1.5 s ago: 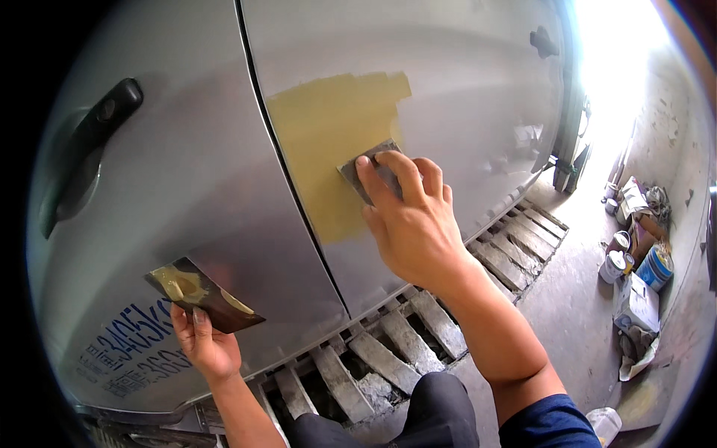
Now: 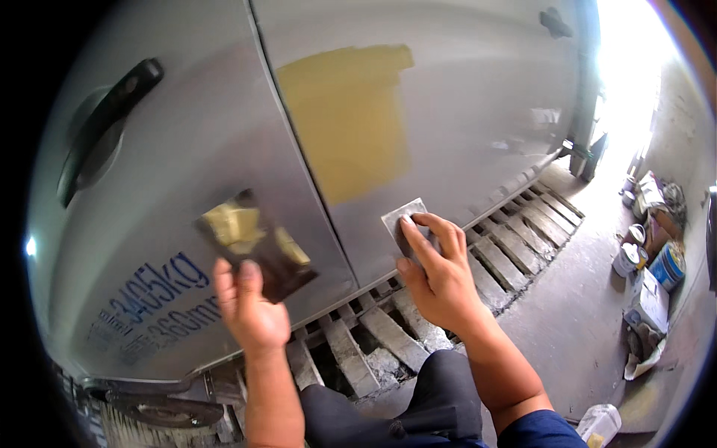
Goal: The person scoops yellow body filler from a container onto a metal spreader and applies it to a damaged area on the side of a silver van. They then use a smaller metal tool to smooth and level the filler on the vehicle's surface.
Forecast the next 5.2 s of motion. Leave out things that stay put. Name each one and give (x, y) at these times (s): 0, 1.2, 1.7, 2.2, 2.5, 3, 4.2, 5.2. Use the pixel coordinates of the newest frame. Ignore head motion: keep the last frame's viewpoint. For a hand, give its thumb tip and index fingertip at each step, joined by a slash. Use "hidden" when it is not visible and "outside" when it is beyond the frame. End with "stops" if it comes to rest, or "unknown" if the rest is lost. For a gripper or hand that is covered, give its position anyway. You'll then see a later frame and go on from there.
large metal spreader with yellow filler: (257, 246) (217, 237) (215, 237) (215, 238) (212, 243) (214, 238) (217, 237) (217, 233)
small metal scraper: (408, 227) (419, 97) (424, 90) (412, 85) (416, 120) (426, 167) (428, 100) (412, 190)
left hand: (245, 267)/(234, 244) (206, 254)/(200, 230) (206, 256)/(198, 231) (205, 257)/(198, 233) (203, 262)/(193, 238) (202, 258)/(195, 233) (207, 255)/(199, 228) (209, 251)/(203, 227)
right hand: (405, 264)/(405, 225) (428, 124)/(423, 91) (432, 120)/(424, 85) (420, 121)/(415, 82) (422, 157)/(413, 116) (427, 199)/(420, 164) (435, 125)/(432, 94) (409, 218)/(411, 182)

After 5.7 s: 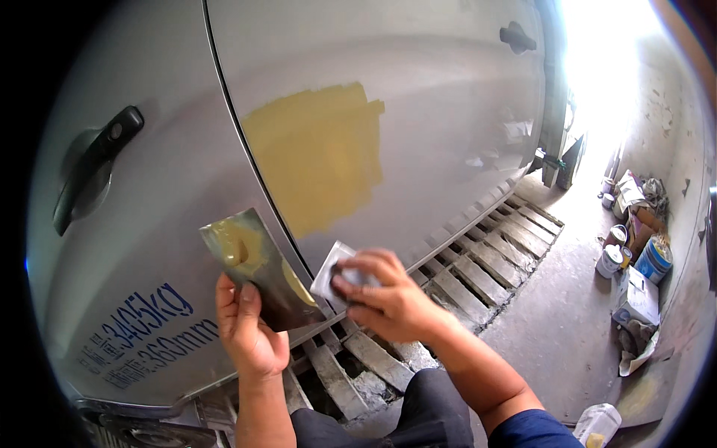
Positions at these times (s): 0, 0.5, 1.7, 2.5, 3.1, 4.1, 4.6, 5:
large metal spreader with yellow filler: (260, 269) (189, 272) (191, 274) (252, 303) (198, 298) (199, 299) (200, 297) (203, 295)
small metal scraper: (339, 276) (380, 114) (347, 250) (361, 309) (388, 233) (391, 242) (385, 258) (380, 237)
left hand: (243, 288)/(236, 262) (178, 289)/(173, 267) (184, 290)/(179, 270) (245, 327)/(233, 303) (190, 310)/(182, 287) (190, 310)/(182, 287) (191, 310)/(184, 287) (194, 308)/(190, 285)
right hand: (357, 304)/(340, 269) (379, 140)/(390, 111) (345, 276)/(350, 241) (368, 339)/(360, 313) (385, 263)/(383, 233) (390, 270)/(386, 243) (386, 281)/(379, 256) (379, 262)/(375, 236)

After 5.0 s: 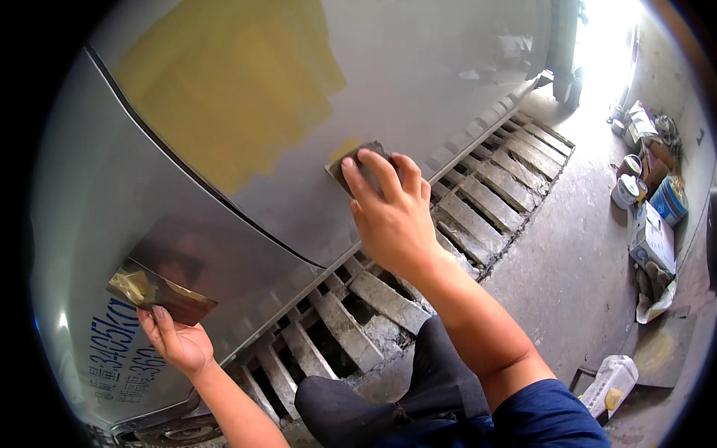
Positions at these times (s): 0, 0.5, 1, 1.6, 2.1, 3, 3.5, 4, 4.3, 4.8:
large metal spreader with yellow filler: (161, 291) (162, 296) (255, 286) (169, 306) (172, 304) (184, 312) (153, 404) hidden hidden hidden
small metal scraper: (358, 168) (364, 177) (322, 329) (360, 155) (385, 160) (336, 238) outside hidden hidden hidden
left hand: (155, 310)/(145, 285) (157, 313)/(144, 289) (250, 311)/(239, 281) (163, 322)/(150, 298) (164, 321)/(152, 297) (182, 326)/(170, 300) (145, 420)/(140, 392) unknown
right hand: (363, 202)/(351, 167) (368, 209)/(356, 176) (352, 360)/(324, 326) (356, 189)/(366, 143) (370, 198)/(384, 156) (337, 277)/(337, 234) outside/(280, 439) unknown

